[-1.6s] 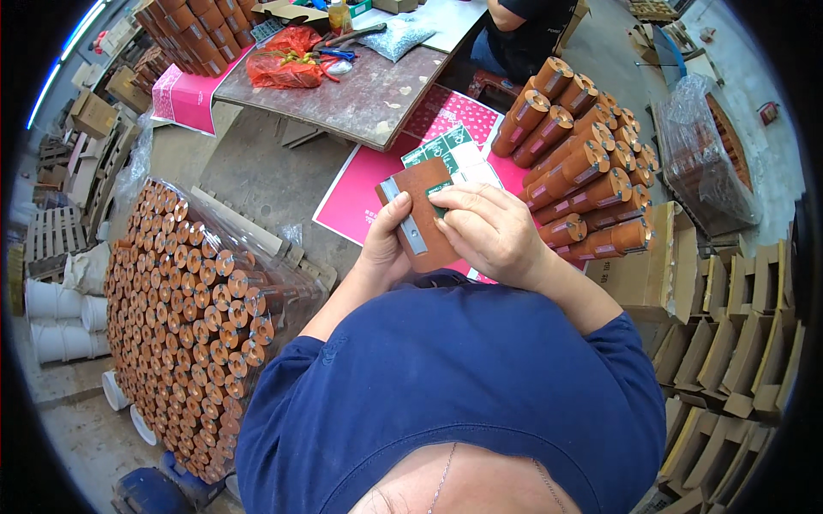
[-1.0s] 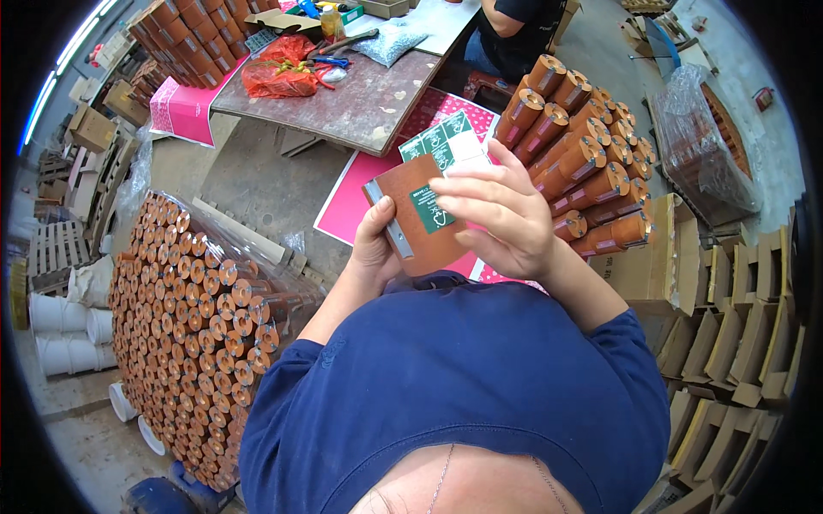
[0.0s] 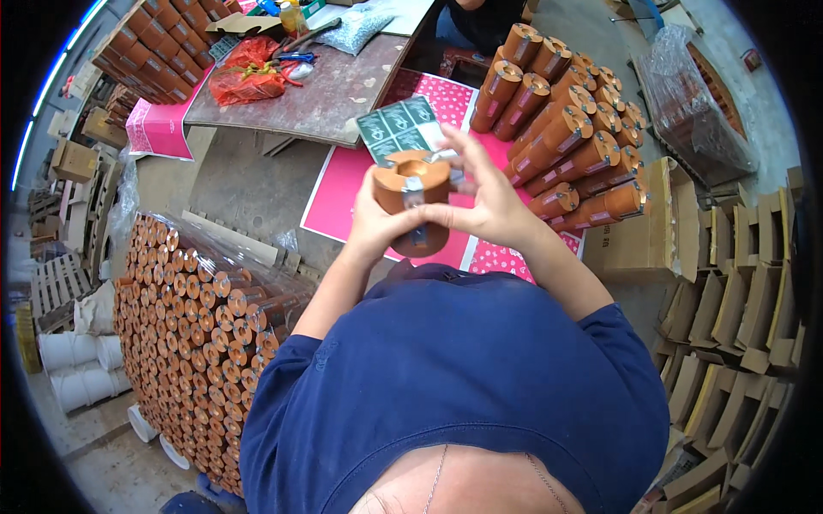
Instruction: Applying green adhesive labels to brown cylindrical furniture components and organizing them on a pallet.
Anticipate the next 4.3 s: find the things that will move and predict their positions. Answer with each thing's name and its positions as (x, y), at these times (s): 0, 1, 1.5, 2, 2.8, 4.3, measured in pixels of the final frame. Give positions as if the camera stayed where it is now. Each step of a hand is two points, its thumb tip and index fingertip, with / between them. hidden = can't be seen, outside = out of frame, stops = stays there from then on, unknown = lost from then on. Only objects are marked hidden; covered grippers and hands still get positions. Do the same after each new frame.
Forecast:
brown cylindrical furniture leg: (414, 202) (447, 164) (439, 172) stops
brown cylindrical furniture leg: (554, 202) (554, 202) (554, 202) (554, 206) (453, 168) (336, 92)
sheet of green labels: (403, 132) (374, 234) (412, 214) (394, 196) (319, 145) (296, 122)
left hand: (425, 209)/(402, 165) (352, 260)/(354, 256) (387, 238)/(386, 225) (377, 221)/(355, 207) (309, 171)/(311, 163) (313, 147)/(315, 142)
right hand: (432, 214)/(444, 136) (440, 179)/(449, 155) (516, 202)/(528, 192) (547, 215)/(562, 200) (458, 173)/(469, 158) (327, 139)/(323, 126)

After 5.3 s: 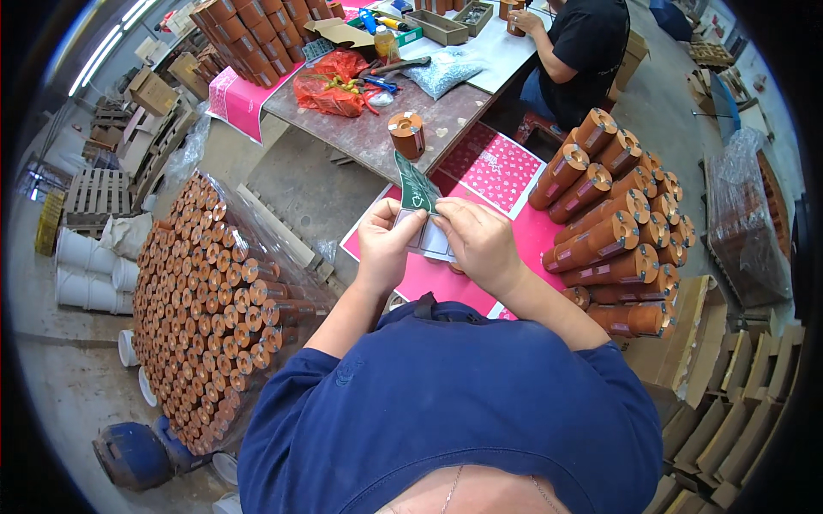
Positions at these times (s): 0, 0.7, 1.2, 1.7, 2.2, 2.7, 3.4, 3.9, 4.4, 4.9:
brown cylindrical furniture leg: (408, 134) (408, 134) (408, 134) (408, 134) (408, 134) (408, 134) (417, 146) (434, 188) (436, 203) (434, 206)
sheet of green labels: (420, 206) (422, 205) (358, 170) (374, 148) (368, 141) stops
green adhesive label: hidden (432, 209) (411, 166) (440, 174) (413, 158) (448, 175) (480, 184) (444, 189) (446, 203) (443, 207)
left hand: (422, 213)/(412, 213) (407, 220)/(398, 223) (348, 177)/(344, 178) (365, 150)/(357, 155) (413, 163)/(417, 171) (416, 187)/(423, 160) (399, 138)/(419, 130) (423, 161)/(445, 171) (432, 180)/(446, 184) (436, 200)/(442, 184)
right hand: (443, 221)/(446, 208) (446, 210)/(446, 205) (429, 169)/(424, 169) (453, 178)/(452, 177) (419, 171)/(421, 163) (455, 174)/(457, 175) (490, 183)/(492, 181) (456, 182)/(457, 185) (456, 197)/(456, 201) (453, 201)/(454, 204)

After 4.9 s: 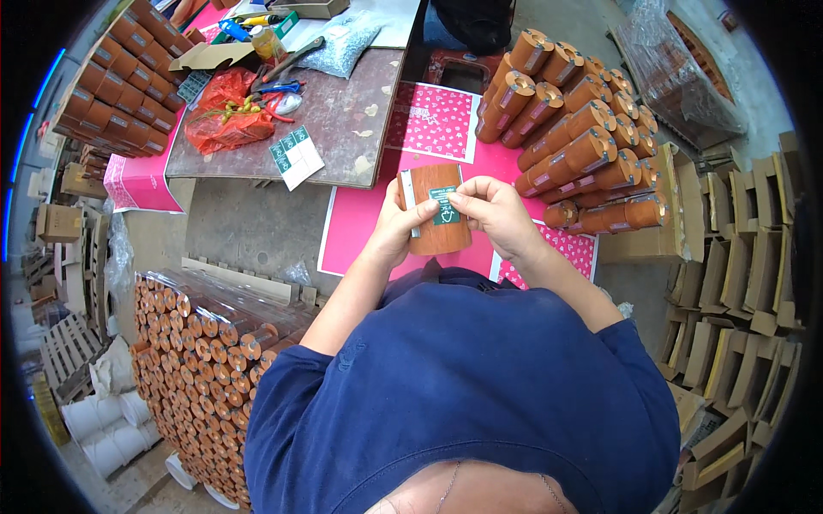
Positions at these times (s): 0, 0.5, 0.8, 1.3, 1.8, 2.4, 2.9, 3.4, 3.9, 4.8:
brown cylindrical furniture leg: (435, 209) (428, 209) (432, 208) (454, 214) (499, 217) (475, 221) stops
brown cylindrical furniture leg: (561, 215) (561, 215) (561, 215) (561, 215) (561, 215) (561, 215) (557, 218) (534, 219) (366, 152) (334, 126)
sheet of green labels: (297, 157) (297, 157) (297, 157) (297, 157) (297, 157) (297, 157) (297, 157) (297, 157) (298, 158) (248, 180)
left hand: (435, 202)/(419, 175) (437, 203)/(414, 176) (438, 204)/(416, 173) (441, 189)/(434, 171) (401, 195)/(390, 188) (363, 266)/(350, 259) (367, 291)/(355, 291) (331, 256)/(323, 258) (297, 183)/(292, 199) (259, 198)/(253, 189)
right hand: (453, 195)/(454, 197) (444, 196)/(447, 196) (441, 198)/(455, 189) (446, 226)/(480, 165) (485, 229)/(513, 197) (471, 241)/(483, 215) (545, 225)/(557, 215) (540, 210)/(542, 209) (383, 144)/(382, 134) (346, 141)/(337, 123)

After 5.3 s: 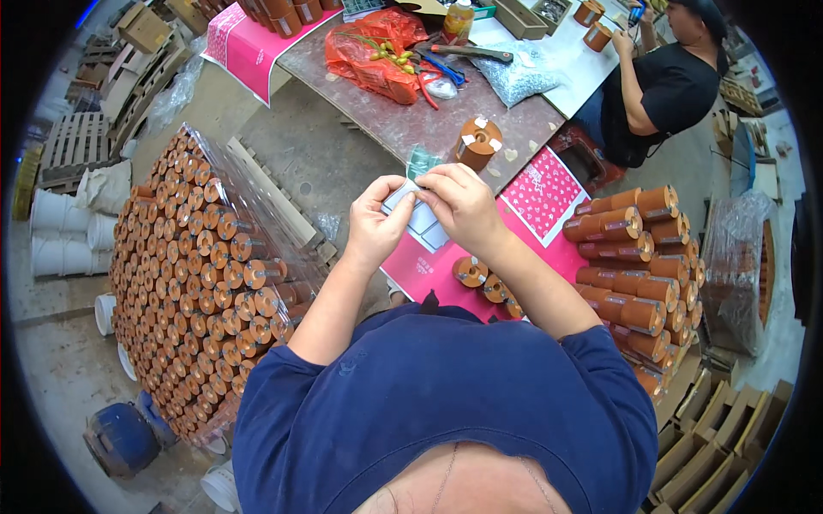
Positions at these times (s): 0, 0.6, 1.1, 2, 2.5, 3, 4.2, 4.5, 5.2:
brown cylindrical furniture leg: (477, 143) (477, 143) (477, 143) (477, 143) (477, 143) (477, 143) (480, 141) (478, 142) (516, 250)
sheet of green labels: (422, 199) (461, 228) (480, 243) (476, 233) (417, 153) (420, 140) stops
green adhesive label: hidden hidden hidden (482, 230) (530, 206) (519, 229) (544, 224) (553, 255) (542, 268)
left hand: (412, 196)/(412, 189) (448, 226)/(445, 228) (471, 244)/(467, 245) (466, 233)/(455, 234) (402, 145)/(394, 143) (404, 147)/(390, 146) (473, 165)/(464, 111) (476, 161)/(469, 122) (509, 210)/(524, 224)
right hand: (427, 195)/(426, 181) (466, 230)/(469, 219) (486, 246)/(490, 236) (498, 235)/(501, 231) (550, 215)/(542, 213) (535, 236)/(532, 236) (558, 227)/(558, 228) (569, 255)/(568, 255) (564, 265)/(561, 264)

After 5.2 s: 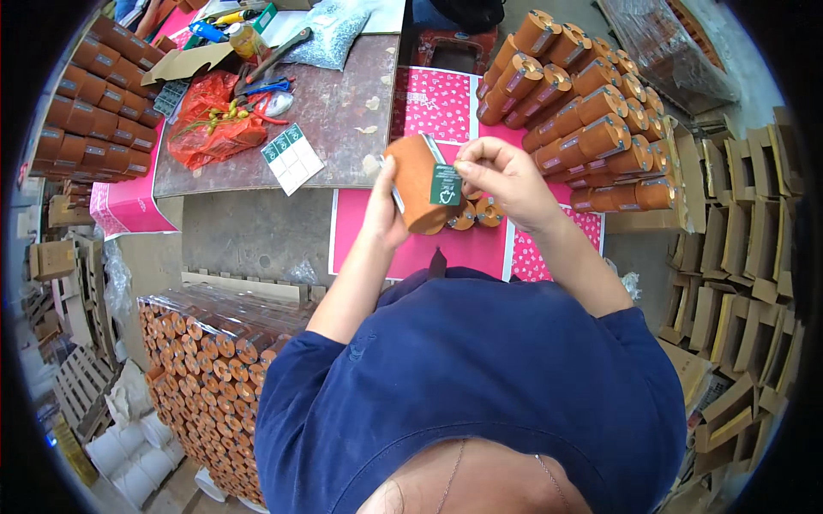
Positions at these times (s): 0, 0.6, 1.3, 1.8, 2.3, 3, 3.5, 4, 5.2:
brown cylindrical furniture leg: (428, 219) (428, 219) (428, 219) (428, 219) (428, 219) (428, 219) (428, 219) hidden (456, 225)
brown cylindrical furniture leg: (460, 216) (460, 216) (460, 216) (460, 216) (460, 216) (460, 216) (460, 216) (457, 219) (515, 239)
brown cylindrical furniture leg: (489, 212) (489, 212) (489, 212) (489, 212) (489, 212) (489, 212) (489, 212) (488, 213) (538, 250)
brown cylindrical furniture leg: (423, 184) (445, 209) (445, 214) (453, 225) (486, 240) (472, 244) (470, 245) (472, 248) (517, 274)
green adhesive label: (446, 185) (460, 210) (459, 214) (461, 236) hidden hidden hidden hidden hidden
left hand: (387, 157)/(418, 154) (443, 203)/(441, 175) (454, 214)/(437, 178) (442, 195)/(445, 178) (459, 224)/(443, 209) (392, 263)/(383, 261) (397, 250)/(386, 239) (437, 228)/(458, 203) (448, 227)/(462, 191)
right hand: (463, 165)/(462, 166) (466, 188)/(471, 191) (460, 199)/(472, 189) (459, 235)/(480, 163) (487, 259)/(496, 215) (464, 258)/(483, 228) (474, 236)/(461, 220) (472, 234)/(460, 227) (525, 278)/(521, 252)

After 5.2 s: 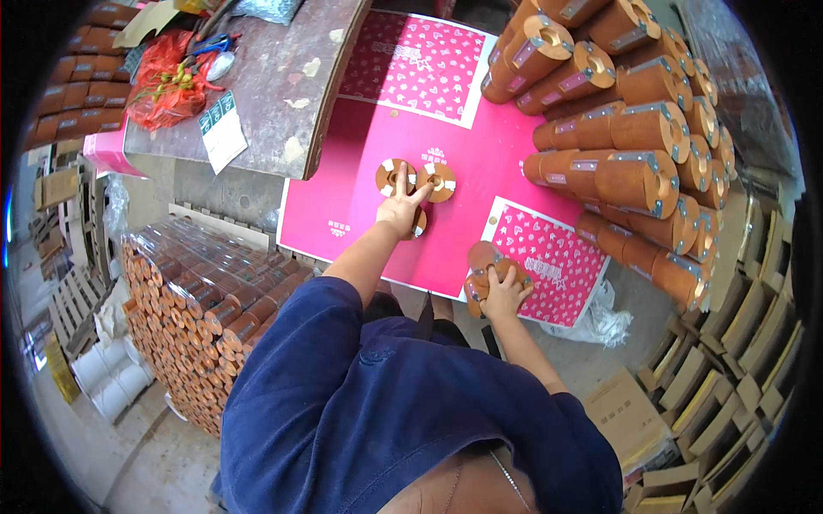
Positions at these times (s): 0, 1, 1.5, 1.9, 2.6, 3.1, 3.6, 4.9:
brown cylindrical furniture leg: (436, 182) (434, 187) (367, 298) (377, 446) hidden hidden hidden hidden
brown cylindrical furniture leg: (395, 177) (394, 183) (339, 313) (355, 445) hidden hidden hidden hidden
brown cylindrical furniture leg: (414, 222) (415, 220) (376, 332) (372, 460) hidden hidden hidden hidden
brown cylindrical furniture leg: (484, 257) (488, 260) (477, 278) hidden hidden hidden hidden hidden
left hand: (402, 223)/(431, 182) (413, 229)/(429, 185) (368, 327)/(363, 302) (380, 447)/(363, 448) (492, 441)/(490, 437) (452, 473)/(448, 470) outside (227, 490)/(218, 485)
right hand: (487, 301)/(492, 269) (485, 285)/(488, 264) (490, 297)/(495, 258) (444, 335)/(428, 300) (294, 466)/(282, 462) (289, 481)/(281, 480) (280, 494)/(269, 487) (217, 466)/(209, 459)

